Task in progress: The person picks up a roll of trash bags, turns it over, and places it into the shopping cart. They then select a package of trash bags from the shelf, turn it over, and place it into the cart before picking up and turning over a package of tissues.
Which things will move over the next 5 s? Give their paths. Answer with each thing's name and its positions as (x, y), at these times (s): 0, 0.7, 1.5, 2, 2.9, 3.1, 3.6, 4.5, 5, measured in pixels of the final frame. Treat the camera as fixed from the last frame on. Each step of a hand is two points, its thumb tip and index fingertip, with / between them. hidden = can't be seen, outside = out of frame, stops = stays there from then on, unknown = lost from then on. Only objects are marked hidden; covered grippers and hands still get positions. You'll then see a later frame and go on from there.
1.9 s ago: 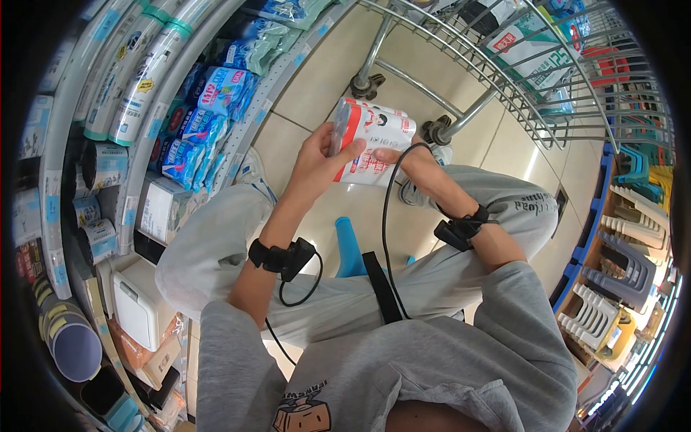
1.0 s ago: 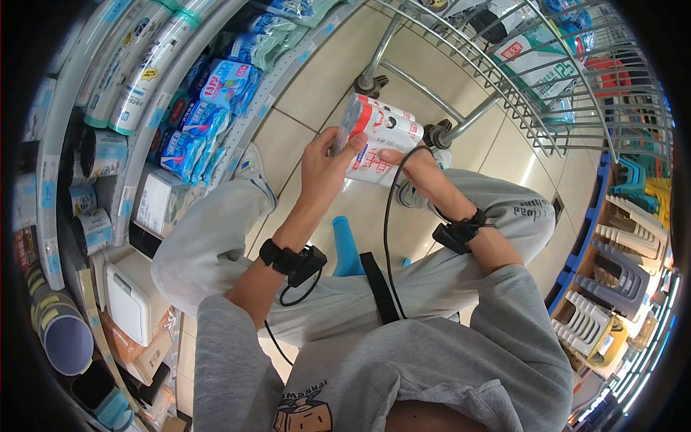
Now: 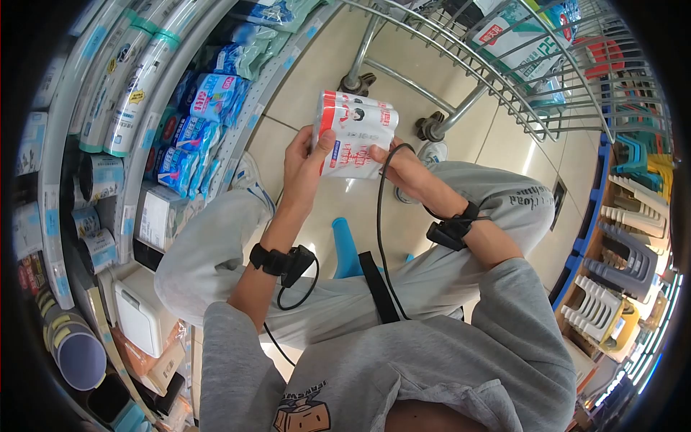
white and red pack of trash bag rolls: (355, 135) (336, 156) (319, 161) (315, 169) (340, 165) (340, 166) (341, 164) (337, 176) (345, 160)
white and red pack of trash bag rolls: hidden hidden (347, 142) (349, 166) hidden hidden hidden hidden hidden
left hand: (330, 129)/(334, 131) (338, 136)/(319, 123) (281, 125)/(313, 118) (276, 135)/(314, 134) (344, 142)/(336, 130) (347, 150)/(337, 134) (345, 151)/(335, 138) (348, 158)/(339, 141) (347, 143)/(328, 125)
right hand: (370, 147)/(359, 136) (348, 180)/(346, 146) (369, 167)/(345, 143) (365, 182)/(341, 151) (351, 176)/(355, 149) (351, 177)/(355, 150) (351, 180)/(356, 152) (348, 192)/(353, 162) (353, 169)/(357, 147)

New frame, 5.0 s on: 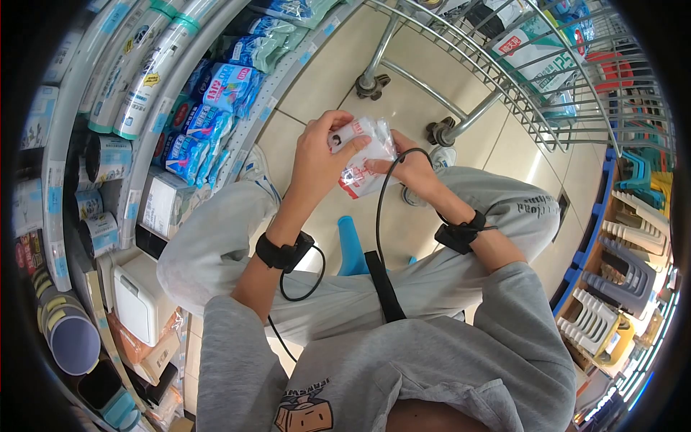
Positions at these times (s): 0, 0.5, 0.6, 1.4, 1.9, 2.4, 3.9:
white and red pack of trash bag rolls: (362, 157) (365, 147) (367, 148) (369, 150) (369, 146) (367, 152) (375, 142)
left hand: (366, 140)/(347, 121) (341, 118)/(332, 126) (347, 122)/(333, 124) (368, 150)/(352, 121) (369, 145)/(353, 115) (365, 153)/(351, 135) (322, 120)/(372, 131)
right hand: (369, 166)/(373, 145) (376, 154)/(378, 128) (377, 153)/(379, 126) (381, 155)/(381, 129) (384, 143)/(381, 128) (380, 146)/(379, 135) (394, 127)/(387, 127)

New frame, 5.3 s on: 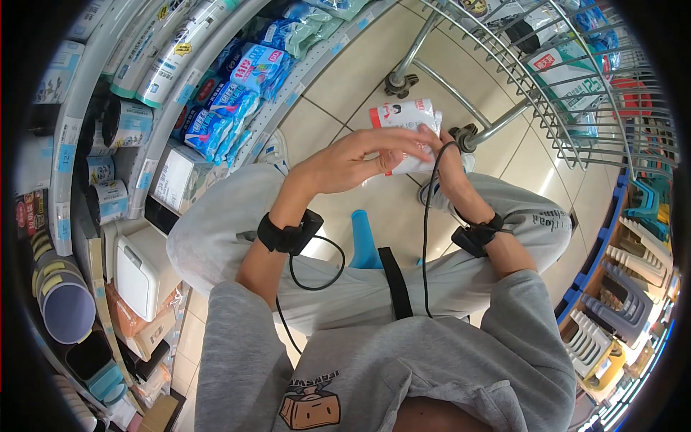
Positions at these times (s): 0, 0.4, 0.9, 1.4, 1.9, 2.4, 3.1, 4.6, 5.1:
white and red pack of trash bag rolls: (403, 132) (405, 137) (396, 150) (398, 150) (399, 148) (399, 148) (398, 148) (356, 109) (349, 108)
left hand: (407, 159)/(427, 158) (377, 119)/(378, 88) (394, 158)/(381, 102) (403, 189)/(416, 115) (402, 184)/(416, 116) (402, 183)/(417, 114) (404, 183)/(413, 109) (347, 108)/(364, 88) (346, 122)/(350, 92)
right hand: (423, 126)/(418, 126) (421, 127)/(416, 127) (414, 135)/(405, 131) (411, 141)/(405, 134) (414, 137)/(405, 132) (417, 134)/(404, 131) (432, 127)/(410, 127) (438, 123)/(423, 124) (439, 123)/(429, 122)

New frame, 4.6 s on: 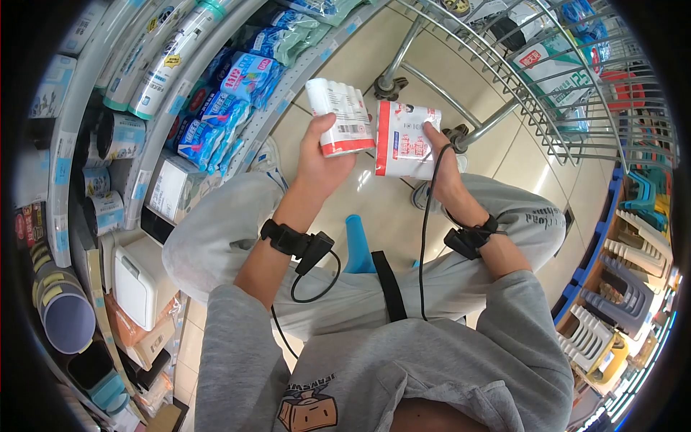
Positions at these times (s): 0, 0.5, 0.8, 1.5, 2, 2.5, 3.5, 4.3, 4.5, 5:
left hand: (332, 115)/(349, 94) (332, 129)/(336, 99) (317, 106)/(328, 102) (347, 116)/(347, 108) (353, 119)/(351, 107) (359, 123)/(352, 111) (357, 122)/(351, 110) (360, 124)/(355, 113) (364, 128)/(358, 115) (362, 127)/(352, 113)

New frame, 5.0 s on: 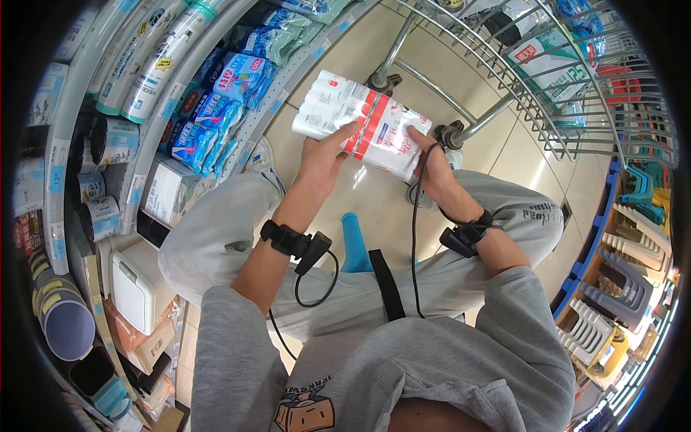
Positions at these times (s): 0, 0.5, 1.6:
white and red pack of trash bag rolls: (333, 109) (341, 105) (391, 128)
white and red pack of trash bag rolls: (392, 136) (395, 137) (397, 163)
left hand: (355, 126)/(345, 112) (346, 121)/(333, 110) (363, 147)/(405, 133)

